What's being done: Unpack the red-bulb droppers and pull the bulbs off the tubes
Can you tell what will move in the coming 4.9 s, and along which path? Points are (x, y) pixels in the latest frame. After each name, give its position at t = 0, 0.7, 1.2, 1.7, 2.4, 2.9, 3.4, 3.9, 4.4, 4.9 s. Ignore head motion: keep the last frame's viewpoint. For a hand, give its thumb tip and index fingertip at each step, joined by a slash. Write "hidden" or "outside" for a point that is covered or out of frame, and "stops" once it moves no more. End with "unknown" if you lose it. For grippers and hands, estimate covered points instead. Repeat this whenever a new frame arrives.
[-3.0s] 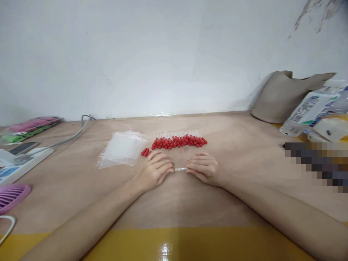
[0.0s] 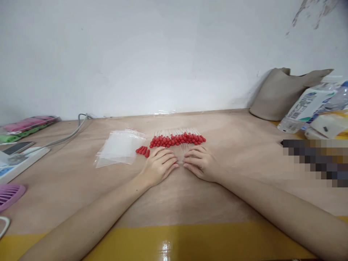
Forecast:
red rubber bulb: (174, 165) (175, 166) (174, 167) (134, 139) hidden hidden hidden (137, 149) stops
clear dropper tube: (185, 164) (184, 165) (185, 166) (194, 147) (190, 154) (190, 154) (190, 154) hidden hidden hidden
red rubber bulb: hidden hidden hidden hidden hidden (155, 141) (156, 145) (174, 163) (175, 164) (177, 163)
clear dropper tube: hidden hidden hidden hidden hidden hidden (166, 138) (186, 161) stops
left hand: (178, 165)/(179, 161) (177, 168)/(179, 165) (175, 169)/(177, 167) (137, 142)/(137, 138) (154, 144)/(153, 139) (159, 138)/(159, 136) (155, 149)/(156, 142) (170, 167)/(175, 160) (178, 166)/(181, 162) (180, 164)/(183, 161)
right hand: (186, 167)/(183, 162) (186, 168)/(182, 167) (191, 167)/(185, 166) (198, 150)/(193, 146) (189, 163)/(189, 153) (190, 164)/(187, 154) (191, 162)/(192, 140) (191, 164)/(186, 160) (186, 166)/(181, 157) (185, 165)/(180, 162)

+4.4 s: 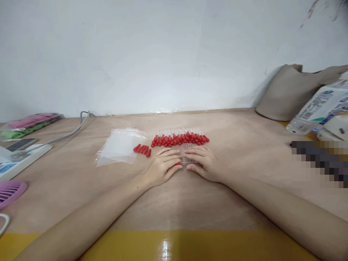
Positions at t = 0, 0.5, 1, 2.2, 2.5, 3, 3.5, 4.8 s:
red rubber bulb: (177, 165) (179, 164) (179, 166) (140, 135) (134, 140) (134, 143) (134, 146) (134, 146)
clear dropper tube: (188, 164) (187, 163) (187, 165) (198, 147) (197, 146) (193, 153) (193, 153) hidden
red rubber bulb: hidden hidden hidden hidden hidden hidden (159, 137) (176, 163)
left hand: (180, 166)/(183, 163) (182, 165)/(186, 161) (181, 167)/(184, 165) (141, 138)/(143, 135) (136, 142)/(134, 139) (150, 143)/(149, 137) (164, 136)/(160, 139) (178, 168)/(182, 156)
right hand: (188, 166)/(184, 157) (187, 166)/(182, 162) (189, 168)/(185, 167) (203, 150)/(199, 147) (204, 150)/(198, 148) (192, 157)/(196, 154) (196, 153)/(196, 150) (191, 166)/(186, 162)

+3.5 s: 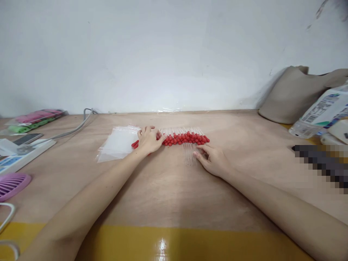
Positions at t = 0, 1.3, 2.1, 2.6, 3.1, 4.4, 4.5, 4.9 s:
red rubber bulb: (160, 136) (175, 162) (176, 163) (178, 165) (177, 167) (137, 140) (136, 142) hidden
clear dropper tube: hidden (187, 162) (186, 163) (186, 165) (186, 167) (195, 152) stops
left hand: (165, 135)/(160, 137) (177, 167)/(181, 156) (180, 167)/(184, 161) (180, 168)/(184, 164) (179, 170)/(182, 169) (140, 142)/(138, 138) (141, 141)/(137, 139) (155, 138)/(150, 138)
right hand: (196, 153)/(196, 150) (190, 166)/(186, 162) (187, 167)/(181, 161) (188, 168)/(181, 163) (192, 169)/(184, 166) (198, 150)/(195, 149) (196, 151)/(195, 150) (191, 159)/(193, 148)

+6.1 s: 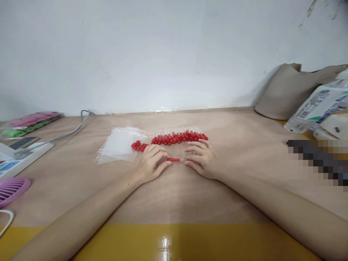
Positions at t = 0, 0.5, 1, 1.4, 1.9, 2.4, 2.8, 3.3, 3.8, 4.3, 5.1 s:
red rubber bulb: (173, 159) (175, 164) (176, 164) (177, 165) (175, 166) (164, 152) (134, 135) (136, 145) hidden hidden hidden
clear dropper tube: (186, 159) (184, 163) (184, 164) (184, 165) (184, 166) (190, 149) (184, 148) (183, 153) (183, 153) (183, 153) hidden
red rubber bulb: hidden hidden hidden hidden hidden hidden hidden hidden hidden (153, 139) (172, 159)
left hand: (171, 162)/(171, 157) (178, 165)/(181, 161) (178, 166)/(182, 162) (178, 167)/(181, 165) (176, 168)/(179, 167) (163, 153)/(167, 148) (135, 138)/(132, 133) (143, 144)/(139, 144) (150, 142)/(148, 140) (153, 138)/(150, 140) (169, 162)/(170, 158)
right hand: (186, 162)/(185, 160) (182, 166)/(181, 160) (184, 166)/(180, 165) (185, 167)/(182, 168) (190, 167)/(185, 168) (197, 153)/(192, 148) (185, 147)/(185, 150) (176, 160)/(181, 156) (174, 159)/(179, 147) (199, 152)/(197, 147) (187, 162)/(184, 158)

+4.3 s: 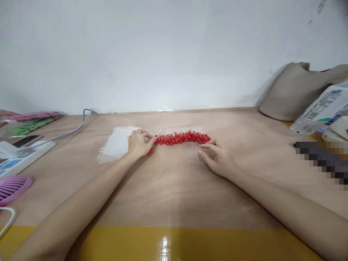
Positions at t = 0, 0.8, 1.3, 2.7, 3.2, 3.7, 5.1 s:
red rubber bulb: (154, 138) (174, 160) (176, 161) (143, 137) (141, 145) (141, 146) hidden
clear dropper tube: hidden (186, 160) (185, 161) (201, 147) (184, 152) (182, 155) (185, 154)
left hand: (155, 138)/(152, 140) (171, 163)/(172, 159) (178, 164)/(180, 161) (143, 142)/(148, 134) (145, 145)/(145, 143) (147, 146)/(148, 146) (159, 146)/(158, 145)
right hand: (201, 153)/(200, 147) (189, 163)/(186, 158) (185, 165)/(182, 158) (208, 150)/(201, 145) (184, 148)/(183, 150) (173, 167)/(180, 157) (196, 154)/(196, 140)

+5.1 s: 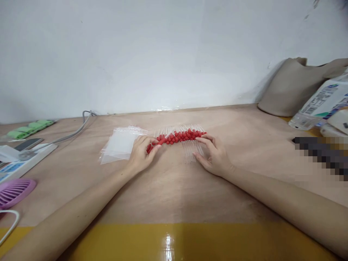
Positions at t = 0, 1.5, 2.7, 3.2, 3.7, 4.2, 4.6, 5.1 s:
red rubber bulb: (157, 142) (177, 161) (172, 162) (138, 131) (143, 140) (141, 145) hidden hidden
clear dropper tube: (167, 135) (186, 160) (188, 160) (184, 144) (179, 153) stops
left hand: (159, 145)/(158, 144) (178, 163)/(182, 157) (173, 163)/(175, 161) (138, 134)/(139, 131) (145, 141)/(142, 141) (148, 146)/(147, 146) (150, 140)/(148, 139) (178, 133)/(172, 134)
right hand: (196, 152)/(196, 138) (185, 162)/(181, 158) (195, 161)/(190, 160) (189, 148)/(185, 148) (174, 159)/(178, 156) (171, 168)/(179, 155) (184, 164)/(186, 152) (194, 152)/(193, 151)

